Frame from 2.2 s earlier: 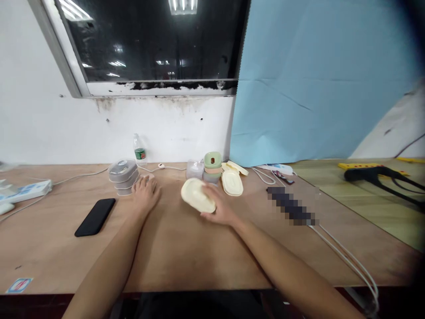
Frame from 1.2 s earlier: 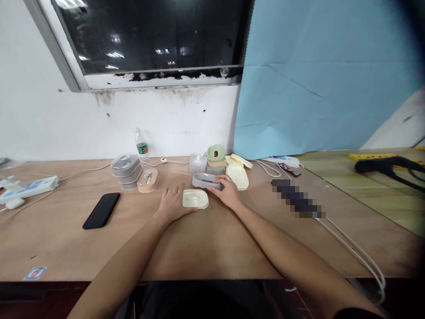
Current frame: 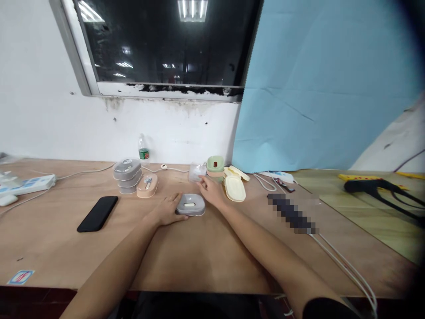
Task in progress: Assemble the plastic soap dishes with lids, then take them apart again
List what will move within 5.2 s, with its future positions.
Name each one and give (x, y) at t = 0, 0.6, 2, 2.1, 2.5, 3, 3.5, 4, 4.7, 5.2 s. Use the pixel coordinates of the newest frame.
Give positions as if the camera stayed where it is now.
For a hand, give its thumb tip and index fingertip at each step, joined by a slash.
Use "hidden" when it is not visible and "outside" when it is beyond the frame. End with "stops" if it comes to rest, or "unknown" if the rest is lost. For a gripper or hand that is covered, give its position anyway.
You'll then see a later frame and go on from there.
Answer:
gray soap dish tray: (191, 205) (190, 205) (190, 205) (190, 205) (190, 204) (190, 203) (149, 180) stops
clear soap dish lid: (197, 170) (196, 173) (190, 200) (190, 200) (190, 199) (191, 197) (149, 175) stops
cream soap dish base: (235, 188) (235, 188) (235, 188) (235, 188) (235, 188) (235, 188) (235, 188) (235, 188) (235, 188) (227, 196)
left hand: (188, 218)/(183, 193) (180, 196)/(171, 178) (180, 195)/(179, 197) (180, 195)/(179, 198) (181, 194)/(179, 195) (186, 216)/(184, 189) (157, 186)/(143, 172) (161, 185)/(155, 176) (185, 210)/(183, 200) (186, 208)/(183, 196)
right hand: (199, 184)/(198, 176) (200, 182)/(203, 181) (201, 193)/(207, 205) (202, 193)/(207, 205) (201, 193)/(207, 205) (204, 190)/(208, 202) (200, 197)/(206, 204) (211, 189)/(212, 193) (246, 180)/(247, 177) (230, 188)/(228, 184)

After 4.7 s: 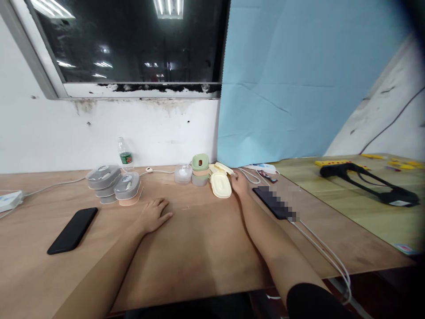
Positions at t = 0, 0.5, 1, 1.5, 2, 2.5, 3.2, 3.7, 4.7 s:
cream soap dish base: (220, 184) (213, 193) (191, 220) (182, 211) (182, 211) (180, 219) stops
green soap dish tray: (200, 162) (200, 162) (199, 162) (197, 164) (190, 163) (179, 207) (177, 209) stops
clear soap dish lid: (183, 173) (183, 173) (183, 173) (183, 173) (183, 173) (183, 173) (183, 173) (182, 171) (179, 205)
left hand: (171, 213)/(169, 202) (171, 211)/(168, 198) (181, 223)/(181, 207) (173, 214)/(173, 202) (173, 214)/(173, 202) (171, 210)/(168, 193) (171, 214)/(169, 199) (168, 207)/(166, 195) (166, 203)/(162, 214)
right hand: (231, 175)/(232, 172) (215, 185)/(213, 181) (201, 173)/(203, 164) (205, 169)/(206, 167) (192, 166)/(194, 165) (191, 220)/(190, 213) (186, 186)/(186, 177) (188, 184)/(192, 182) (186, 200)/(199, 206)

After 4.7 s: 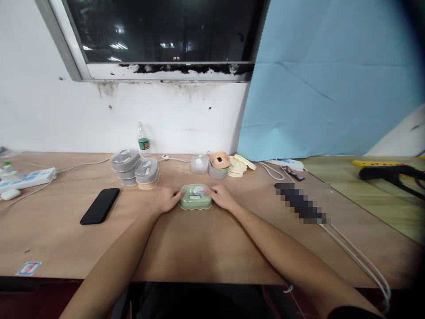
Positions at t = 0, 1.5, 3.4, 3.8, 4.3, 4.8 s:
cream soap dish base: (196, 207) (152, 173) hidden hidden hidden hidden
green soap dish tray: (196, 198) (152, 159) (144, 165) stops
clear soap dish lid: (197, 192) (152, 152) (143, 159) stops
cream soap dish base: (245, 161) (245, 161) (248, 162) (243, 154) (197, 191) (195, 197)
left hand: (185, 190)/(180, 200) (159, 173)/(144, 158) (185, 197)/(185, 184) (185, 194)/(182, 180) (187, 198)/(188, 188) (189, 208)/(182, 200)
right hand: (204, 189)/(217, 196) (205, 184)/(212, 194) (248, 170)/(249, 169) (241, 171)/(242, 168) (206, 194)/(204, 189) (199, 175)/(202, 164)

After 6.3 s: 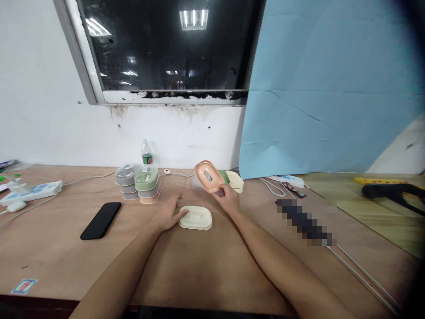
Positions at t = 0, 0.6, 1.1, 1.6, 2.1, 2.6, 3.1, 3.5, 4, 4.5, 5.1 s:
cream soap dish base: (195, 218) (195, 219) (194, 230) (195, 232) (195, 229) (196, 227) (197, 228) (198, 228) (198, 228) (199, 227) (196, 225)
peach soap dish tray: (209, 176) (196, 199) (194, 216) (195, 220) (194, 217) (196, 215) (197, 215) (198, 216) (198, 217) (199, 216) (196, 214)
clear soap dish lid: (200, 178) (200, 178) (200, 178) (200, 178) (199, 180) (201, 184) (201, 184) (202, 182) (197, 201) (200, 203) (195, 208)
left hand: (187, 210)/(183, 194) (180, 201)/(178, 203) (182, 208)/(175, 218) (187, 217)/(174, 219) (185, 210)/(177, 218) (184, 206)/(176, 216) (185, 207)/(180, 216) (184, 207)/(179, 215) (188, 207)/(184, 197) (192, 216)/(184, 217) (185, 206)/(179, 214)
right hand: (212, 190)/(218, 188) (213, 200)/(213, 207) (206, 206)/(214, 216) (204, 214)/(214, 213) (200, 190)/(200, 182) (203, 192)/(204, 191) (204, 190)/(202, 191) (207, 188)/(210, 187) (211, 205)/(210, 209) (210, 194)/(216, 210) (205, 202)/(212, 213)

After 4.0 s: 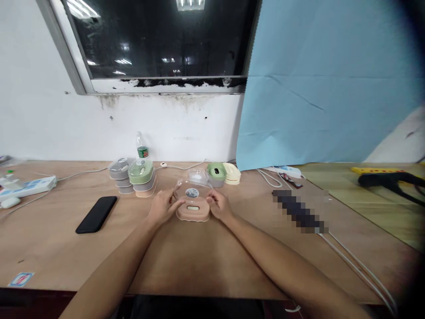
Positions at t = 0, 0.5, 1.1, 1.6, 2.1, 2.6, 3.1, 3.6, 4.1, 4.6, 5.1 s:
cream soap dish base: (193, 220) (195, 219) (192, 217) (191, 216) (181, 204) hidden hidden hidden hidden hidden hidden
peach soap dish tray: (193, 209) (195, 208) (192, 207) (191, 206) (181, 194) (171, 188) (164, 186) stops
clear soap dish lid: (192, 193) (195, 196) (191, 200) (190, 199) (180, 190) (170, 183) (164, 181) stops
cream soap dish base: (232, 172) (232, 172) (232, 172) (232, 172) (232, 172) (231, 171) (232, 171) (189, 187) (193, 209) (196, 211) (196, 214)
green soap dish tray: (216, 170) (216, 170) (216, 170) (216, 170) (216, 170) (216, 170) (216, 170) (216, 170) (217, 171) (214, 168) (195, 189)
left hand: (183, 199)/(180, 189) (188, 208)/(180, 209) (180, 198)/(175, 206) (180, 198)/(181, 191) (175, 195)/(174, 188) (170, 194)/(170, 185) (169, 194)/(165, 182) (182, 206)/(169, 179) (192, 222)/(192, 205) (193, 216)/(192, 193) (180, 199)/(177, 181)
right hand: (206, 197)/(206, 201) (206, 186)/(212, 202) (201, 194)/(209, 205) (201, 194)/(210, 205) (199, 197)/(208, 203) (225, 178)/(225, 179) (231, 180)/(231, 176) (202, 203)/(201, 194) (219, 182)/(219, 174) (213, 185)/(221, 181) (209, 192)/(212, 198)

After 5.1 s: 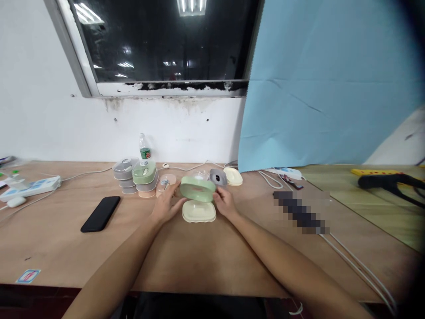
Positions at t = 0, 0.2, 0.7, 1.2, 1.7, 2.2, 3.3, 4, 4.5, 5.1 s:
green soap dish tray: (198, 189) (198, 202) (197, 208) stops
clear soap dish lid: (201, 174) (201, 174) (201, 174) (201, 174) (198, 178) (200, 182) (192, 193) (196, 191) (195, 195) (195, 197)
left hand: (184, 198)/(180, 182) (186, 203)/(186, 190) (191, 227)/(191, 198) (191, 226)/(190, 197) (191, 223)/(191, 198) (191, 222)/(191, 198) (182, 198)/(182, 184) (183, 196)/(182, 191) (182, 192)/(182, 190) (185, 195)/(183, 188)
right hand: (212, 192)/(215, 198) (210, 188)/(216, 200) (207, 201)/(217, 205) (205, 200)/(216, 204) (205, 186)/(203, 178) (203, 191)/(205, 189) (203, 206)/(203, 195) (212, 191)/(208, 195) (208, 190)/(212, 200) (207, 190)/(215, 200)

